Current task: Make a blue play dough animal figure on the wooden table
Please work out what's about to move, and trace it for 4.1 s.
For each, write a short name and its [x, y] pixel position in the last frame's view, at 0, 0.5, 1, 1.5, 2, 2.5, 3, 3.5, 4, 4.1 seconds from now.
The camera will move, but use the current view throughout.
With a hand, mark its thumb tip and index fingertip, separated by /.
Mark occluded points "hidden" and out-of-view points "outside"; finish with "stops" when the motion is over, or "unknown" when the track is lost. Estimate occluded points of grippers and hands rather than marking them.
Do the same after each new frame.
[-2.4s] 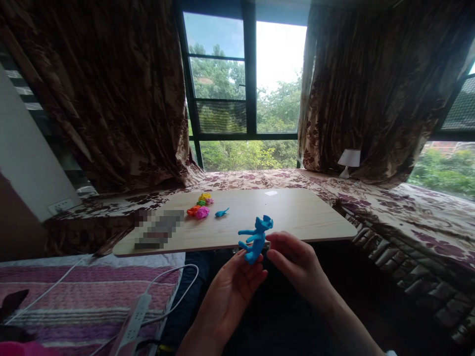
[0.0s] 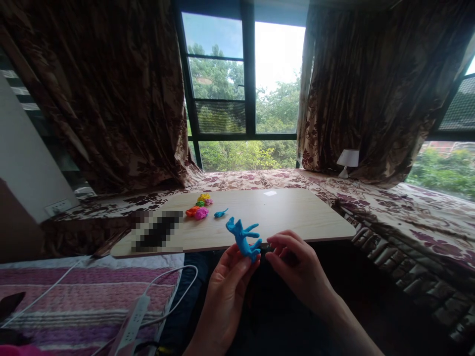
blue play dough animal figure: [243, 240] [250, 242] [250, 244] [246, 247] [239, 249] [241, 251] [240, 250] [233, 218] stops
left hand: [252, 258]/[245, 244] [250, 257]/[249, 243] [162, 230]/[164, 231] [251, 267]/[257, 255] [249, 268]/[251, 256] [250, 269]/[252, 258] [245, 267]/[251, 259] [228, 226]/[228, 223] stops
right hand: [271, 258]/[266, 243] [263, 260]/[258, 253] [264, 257]/[262, 251] [259, 259]/[257, 253] [257, 270]/[252, 261] [258, 274]/[253, 261] [256, 278]/[249, 261] [277, 247]/[272, 243] stops

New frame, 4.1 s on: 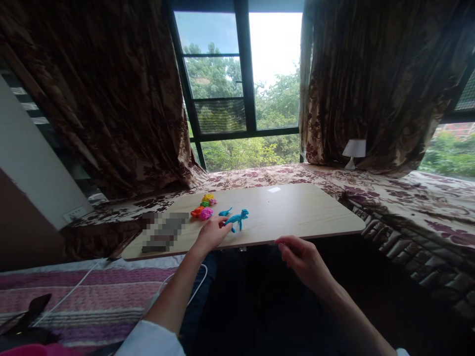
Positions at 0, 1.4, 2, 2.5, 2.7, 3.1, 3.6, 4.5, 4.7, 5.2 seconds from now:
blue play dough animal figure: [237, 219] [253, 246] [257, 254] [257, 253] [257, 253] [252, 251] stops
left hand: [231, 225]/[231, 221] [247, 250]/[257, 243] [251, 259]/[262, 253] [252, 259]/[262, 252] [251, 257]/[261, 250] [251, 256]/[257, 245] [253, 259]/[258, 246] [251, 263]/[256, 247] stops
right hand: [282, 246]/[275, 243] [266, 263]/[261, 253] [265, 275]/[259, 263] [266, 275]/[259, 263] [267, 273]/[261, 257] [271, 270]/[267, 255] [271, 273]/[268, 268] [271, 266]/[265, 261] [270, 267]/[265, 260] [273, 262]/[265, 254]

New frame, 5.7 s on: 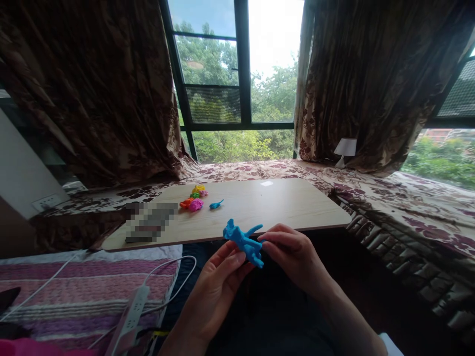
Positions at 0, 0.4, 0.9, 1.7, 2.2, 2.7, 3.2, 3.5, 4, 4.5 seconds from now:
blue play dough animal figure: [243, 242] [244, 244] [242, 241] [246, 242] [249, 245] [249, 246] [248, 246] [250, 247] [237, 240] [229, 242]
left hand: [243, 253]/[245, 238] [244, 253]/[246, 240] [243, 247]/[240, 240] [249, 250]/[244, 242] [246, 247]/[251, 241] [247, 249]/[251, 244] [245, 249]/[250, 244] [247, 250]/[254, 244] [237, 249]/[240, 241] [237, 246]/[236, 239]
right hand: [266, 247]/[258, 243] [265, 247]/[258, 245] [260, 259]/[255, 250] [256, 256]/[252, 256] [261, 255]/[253, 242] [264, 255]/[255, 241] [268, 254]/[256, 237] [264, 255]/[255, 246] [266, 254]/[255, 244] [260, 253]/[251, 244]

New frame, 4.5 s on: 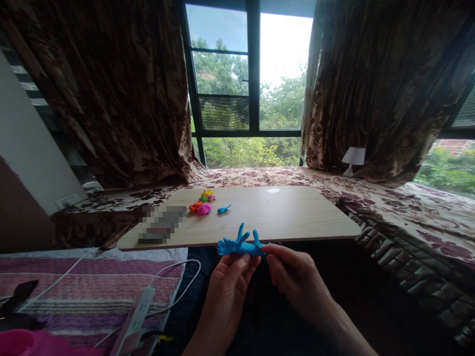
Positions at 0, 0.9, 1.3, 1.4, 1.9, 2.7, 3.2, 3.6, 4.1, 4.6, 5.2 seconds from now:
blue play dough animal figure: [240, 247] [245, 251] [252, 249] [252, 250] [256, 257] [261, 264] [258, 269] [254, 274] [254, 272] [259, 276] [260, 284]
left hand: [248, 252]/[247, 245] [255, 259]/[243, 243] [257, 257]/[256, 247] [256, 257]/[256, 246] [251, 257]/[259, 250] [251, 262]/[263, 256] [251, 257]/[266, 261] [248, 260]/[262, 262] [246, 260]/[260, 262] [260, 260]/[266, 273] [261, 265]/[268, 283]
right hand: [271, 260]/[261, 250] [282, 249]/[275, 236] [272, 253]/[269, 250] [274, 252]/[268, 247] [284, 245]/[277, 237] [272, 258]/[266, 251] [276, 266]/[269, 252] [270, 277]/[265, 266] [273, 273]/[266, 259] [275, 270]/[264, 261] [276, 276]/[266, 272]

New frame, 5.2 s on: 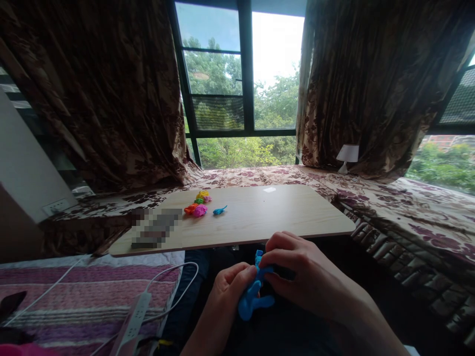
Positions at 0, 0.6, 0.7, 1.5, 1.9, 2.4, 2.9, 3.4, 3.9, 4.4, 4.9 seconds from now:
blue play dough animal figure: [254, 285] [255, 289] [256, 288] [256, 283] [253, 255] [272, 208] [273, 209] [274, 210] [269, 208] [238, 231] [230, 231]
left hand: [255, 266]/[262, 284] [255, 269]/[260, 282] [256, 269]/[260, 284] [256, 261]/[264, 283] [248, 252]/[260, 247] [240, 255]/[247, 250] [245, 260]/[251, 255] [244, 261]/[251, 257] [240, 252]/[241, 244] [239, 236]/[237, 226] [228, 236]/[226, 229]
right hand: [270, 276]/[259, 273] [268, 277]/[256, 275] [268, 275]/[257, 275] [276, 265]/[268, 262] [274, 247]/[263, 256] [277, 214]/[277, 208] [277, 211]/[277, 209] [278, 213]/[277, 208] [273, 210]/[271, 207] [249, 231]/[246, 225] [252, 236]/[254, 233]

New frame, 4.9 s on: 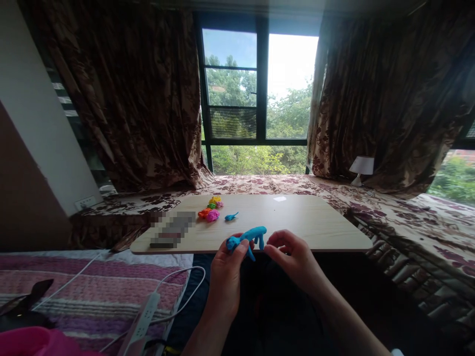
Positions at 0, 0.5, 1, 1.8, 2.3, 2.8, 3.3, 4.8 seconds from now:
blue play dough animal figure: [248, 237] [251, 241] [249, 241] [252, 242] [255, 242] [258, 244] stops
left hand: [246, 242]/[243, 235] [250, 246]/[245, 238] [249, 245]/[244, 238] [248, 248]/[244, 236] [250, 248]/[249, 238] [249, 249]/[251, 245] [249, 250]/[252, 244] [258, 252]/[252, 238]
right hand: [268, 244]/[270, 242] [266, 247]/[263, 245] [266, 251]/[265, 242] [278, 242]/[267, 251] [281, 242]/[269, 257] [275, 248]/[267, 242] [278, 246]/[267, 245] [278, 246]/[271, 254]

